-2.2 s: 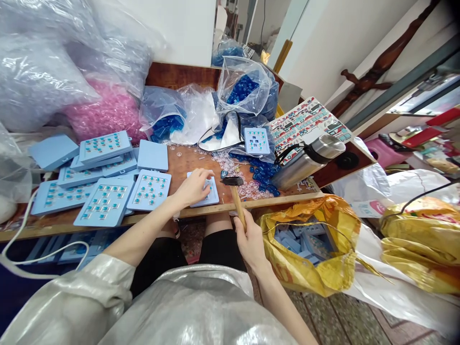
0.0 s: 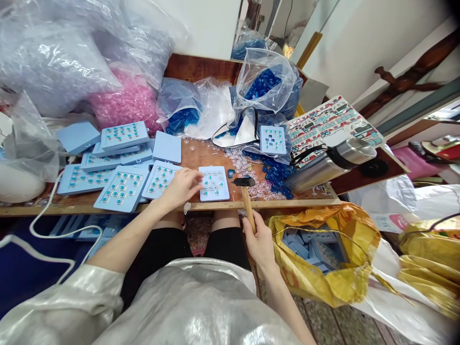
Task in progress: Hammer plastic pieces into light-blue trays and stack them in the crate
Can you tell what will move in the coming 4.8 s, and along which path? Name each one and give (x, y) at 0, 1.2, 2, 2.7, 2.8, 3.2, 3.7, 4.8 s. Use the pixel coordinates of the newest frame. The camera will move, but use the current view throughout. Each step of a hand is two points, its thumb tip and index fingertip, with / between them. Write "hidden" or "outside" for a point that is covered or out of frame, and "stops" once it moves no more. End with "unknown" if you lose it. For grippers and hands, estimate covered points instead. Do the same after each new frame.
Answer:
round blue plastic piece: (231, 173) (231, 173) (231, 173) (231, 156) (225, 157) (228, 170) (223, 184) (221, 183)
left hand: (202, 185)/(202, 180) (218, 179)/(223, 172) (223, 162)/(220, 159) (226, 161)/(231, 155) (221, 160)/(228, 156) (227, 174)/(227, 168) (221, 182)/(225, 180) (180, 133)/(180, 127)
right hand: (246, 220)/(244, 210) (250, 219)/(247, 210) (256, 221)/(254, 212) (256, 222)/(254, 213) (255, 221)/(253, 212) (251, 220)/(249, 210) (249, 218)/(246, 206) (244, 212)/(242, 202)

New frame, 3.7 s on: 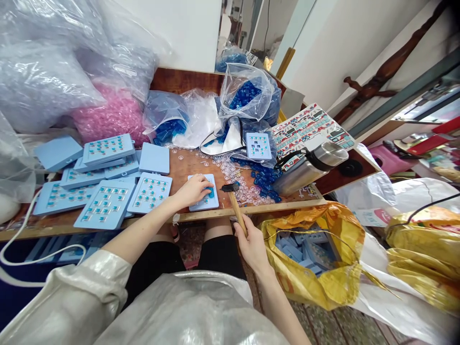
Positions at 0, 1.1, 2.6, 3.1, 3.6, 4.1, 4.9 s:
wooden-handled hammer: (236, 209) (232, 207) (230, 200) (228, 202) (229, 205) (228, 205) (228, 200)
left hand: (209, 190)/(214, 188) (166, 143)/(167, 138) unknown
right hand: (237, 225)/(234, 213) (233, 219)/(231, 209) (224, 197)/(223, 192) stops

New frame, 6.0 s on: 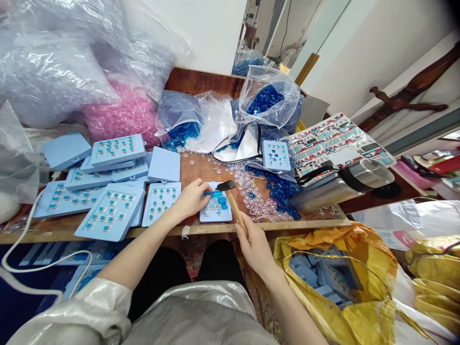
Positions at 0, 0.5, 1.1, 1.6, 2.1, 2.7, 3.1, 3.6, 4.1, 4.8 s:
wooden-handled hammer: (236, 212) (244, 217) (242, 219) (242, 221) (233, 216) (249, 216) (251, 215) (258, 225) (248, 232) (270, 229)
oblong blue plastic piece: hidden hidden hidden hidden hidden hidden (200, 174) (223, 214) (223, 212) hidden
left hand: (209, 196)/(212, 193) (211, 196)/(212, 192) (204, 192)/(206, 192) (206, 195)/(212, 192) (208, 198)/(211, 199) (177, 146)/(180, 144) (199, 182)/(199, 179) (218, 213)/(220, 211) (220, 217)/(220, 215) (234, 205)/(236, 203)
right hand: (238, 227)/(233, 212) (243, 229)/(240, 218) (241, 231)/(238, 220) (242, 235)/(239, 223) (237, 230)/(233, 216) (250, 231)/(248, 218) (252, 229)/(249, 218) (256, 237)/(251, 227) (249, 248)/(244, 233) (267, 242)/(263, 232)

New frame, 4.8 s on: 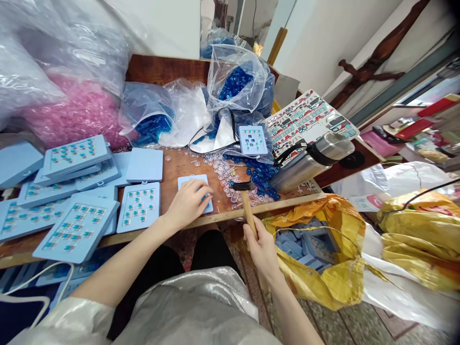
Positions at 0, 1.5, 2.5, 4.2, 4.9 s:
wooden-handled hammer: (249, 213) (208, 207) (221, 211) (218, 208) (210, 213)
light-blue studded tray: (195, 195) (195, 195) (198, 191) outside hidden
left hand: (210, 196)/(213, 193) (183, 194)/(183, 196) (192, 186)/(174, 171) outside outside
right hand: (245, 226)/(243, 217) (211, 224)/(206, 210) (215, 199)/(211, 190) (210, 202)/(212, 194) (201, 202)/(205, 194)

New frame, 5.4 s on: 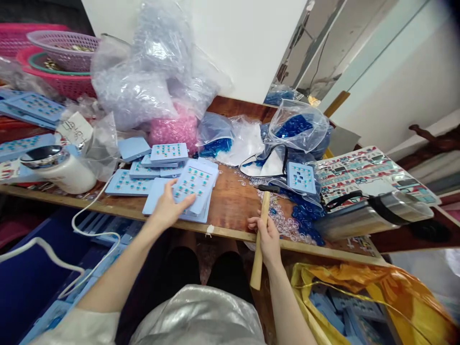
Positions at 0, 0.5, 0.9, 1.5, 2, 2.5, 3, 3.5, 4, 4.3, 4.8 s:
wooden-handled hammer: (262, 230) (261, 219) (265, 222) (264, 223) (247, 213) (272, 223) (269, 226) (250, 217) (265, 225) (270, 228) (261, 219)
light-blue studded tray: (194, 186) (237, 211) stops
left hand: (192, 195)/(177, 181) (240, 221)/(230, 217) (225, 174)/(228, 178) (230, 200)/(232, 197) (229, 201)/(231, 183) (246, 185)/(250, 187) (237, 197)/(238, 198) (235, 201)/(234, 199) (236, 175)/(239, 176) (242, 195)/(246, 190) (240, 199)/(244, 189)
right hand: (260, 220)/(257, 213) (257, 214)/(252, 207) (263, 213)/(256, 209) (261, 216)/(256, 213) (246, 225)/(241, 213) (270, 226)/(265, 218) (266, 231)/(261, 225) (252, 228)/(248, 217) (266, 235)/(261, 225) (268, 236)/(265, 227) (261, 228)/(256, 217)

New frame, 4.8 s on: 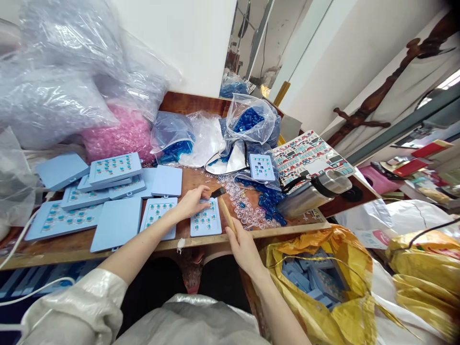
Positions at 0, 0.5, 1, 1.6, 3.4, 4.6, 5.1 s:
wooden-handled hammer: (229, 218) (241, 224) (243, 226) (229, 218) (242, 217) hidden (239, 219)
left hand: (208, 202)/(210, 190) (204, 182)/(204, 182) (202, 187)/(203, 185) (213, 205)/(214, 199) (207, 152)/(205, 152) (191, 215)/(192, 202) (193, 192)/(202, 190)
right hand: (230, 227)/(224, 217) (241, 233)/(238, 223) (242, 237)/(239, 226) (232, 229)/(228, 218) (238, 219)/(236, 212) unknown

